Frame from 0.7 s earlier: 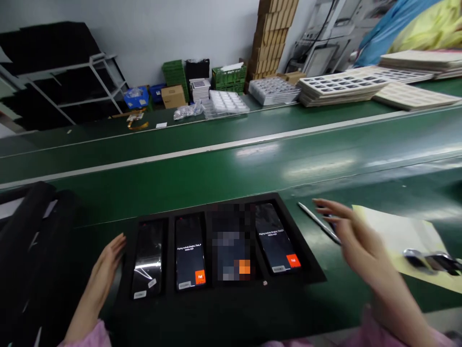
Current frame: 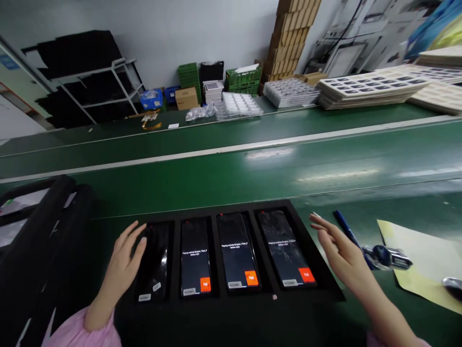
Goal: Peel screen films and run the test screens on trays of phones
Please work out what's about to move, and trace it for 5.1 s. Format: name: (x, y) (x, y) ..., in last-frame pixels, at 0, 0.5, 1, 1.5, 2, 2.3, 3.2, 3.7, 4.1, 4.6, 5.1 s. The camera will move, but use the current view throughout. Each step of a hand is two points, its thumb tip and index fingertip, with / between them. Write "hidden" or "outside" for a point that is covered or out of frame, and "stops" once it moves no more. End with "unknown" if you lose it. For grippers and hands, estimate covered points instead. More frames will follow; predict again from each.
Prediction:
left hand: (146, 237)/(145, 224) (172, 274)/(173, 254) (176, 288)/(180, 273) (175, 305)/(177, 286) (167, 267)/(168, 252) (169, 255)/(173, 239) (190, 237)/(193, 224) (224, 239)/(229, 229) (181, 244)/(187, 233) (182, 247)/(190, 237) (183, 247)/(191, 236)
right hand: (314, 229)/(304, 215) (310, 263)/(290, 251) (276, 303)/(258, 285) (235, 311)/(231, 284) (317, 303)/(293, 285) (312, 301)/(288, 278) unknown

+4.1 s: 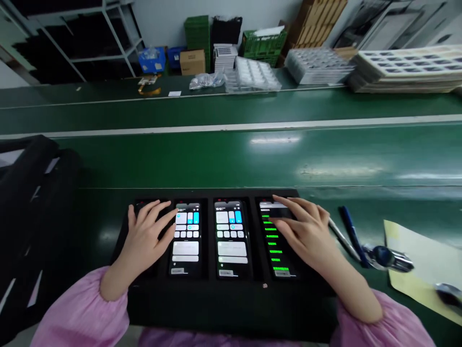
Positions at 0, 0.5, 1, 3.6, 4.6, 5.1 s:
clear screen film with label: hidden hidden hidden (272, 234) (299, 285) (286, 263)
left hand: (172, 225)/(179, 213) (173, 227)/(182, 217) (173, 227)/(183, 217) (174, 184)/(174, 184) (294, 286)/(302, 297) unknown
right hand: (275, 217)/(267, 218) (273, 216)/(264, 217) (261, 218)/(258, 216) (277, 190)/(272, 191) (319, 274)/(310, 273) (298, 223)/(285, 208)

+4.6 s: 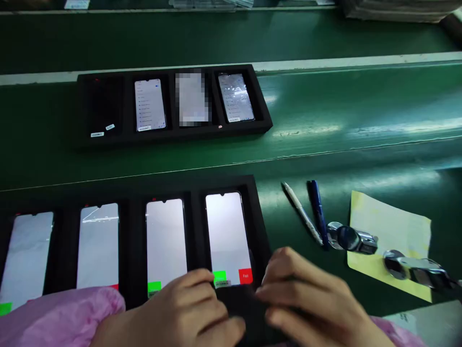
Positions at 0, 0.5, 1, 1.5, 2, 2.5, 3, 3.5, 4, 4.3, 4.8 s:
clear screen film with label: (242, 304) (229, 275) (219, 251) (216, 189) (213, 185) (218, 237) stops
clear screen film with label: (167, 246) (167, 246) (167, 246) (167, 246) (146, 249) outside (137, 299) (161, 210) (162, 194) (147, 208) (154, 242)
clear screen film with label and pen marks: (98, 247) (98, 247) (98, 247) (98, 247) (98, 247) (98, 247) (98, 247) (98, 247) (74, 255) (54, 258) outside
right hand: (266, 301)/(255, 296) (253, 211)/(240, 192) (263, 281)/(244, 278) (239, 184)/(236, 187) (235, 185)/(232, 185) (234, 259)/(224, 252) (172, 316)/(161, 320) (170, 201)/(168, 204) (168, 190)/(166, 186) (151, 207)/(154, 207) unknown

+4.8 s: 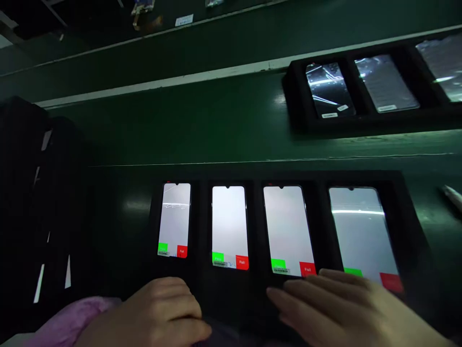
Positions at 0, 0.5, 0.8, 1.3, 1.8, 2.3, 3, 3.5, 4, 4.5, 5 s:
clear screen film with label and pen marks: (231, 323) (204, 252) (205, 248) (207, 245) (234, 191) (248, 184) (247, 187) (246, 233) (252, 230) stops
clear screen film with label: (174, 220) (174, 220) (174, 220) (174, 220) (174, 220) (181, 226) (181, 224) (185, 327) (164, 241) (191, 230) (194, 173)
left hand: (192, 324)/(215, 331) (171, 231)/(183, 236) (173, 228)/(185, 234) (171, 223)/(184, 222) (153, 209)/(159, 203) (174, 188)/(173, 185) (176, 207)/(176, 206) (139, 316)/(163, 326) (129, 225)/(135, 227) (146, 197)/(151, 188) (135, 197)/(138, 191)

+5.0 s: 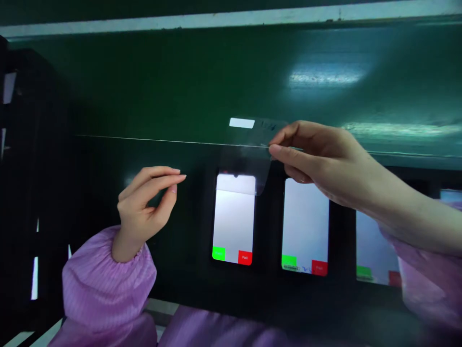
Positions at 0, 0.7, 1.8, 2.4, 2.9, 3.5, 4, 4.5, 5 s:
clear screen film with label: (245, 156) (250, 156) (243, 171) (236, 193) (220, 204) stops
left hand: (173, 184)/(184, 178) (192, 246)/(210, 232) (175, 273)/(184, 271) (209, 271)/(221, 246) (199, 287)/(214, 270) (225, 234)/(203, 208) (214, 228)/(200, 198) (248, 221)/(243, 197) (235, 209)/(233, 185)
right hand: (267, 148)/(271, 151) (273, 157)/(281, 156) (265, 181)/(275, 183) (261, 208)/(269, 206) (327, 315)/(306, 282) outside outside outside/(436, 210) outside

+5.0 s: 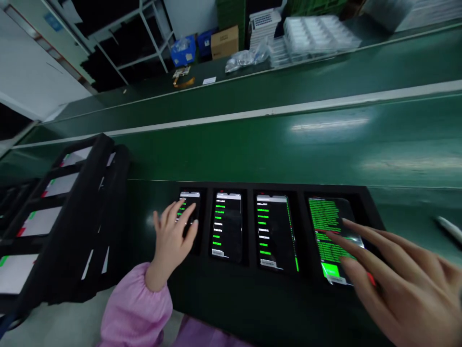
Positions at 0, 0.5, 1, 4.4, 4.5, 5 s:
left hand: (194, 219)/(196, 205) (212, 254)/(211, 233) (206, 263)/(214, 246) (186, 243)/(180, 223) (185, 246)/(182, 227) (181, 250)/(184, 233)
right hand: (340, 253)/(323, 231) (295, 273)/(298, 249) (286, 286)/(279, 265) (382, 278)/(364, 260) (387, 280)/(367, 260) (389, 279)/(366, 259)

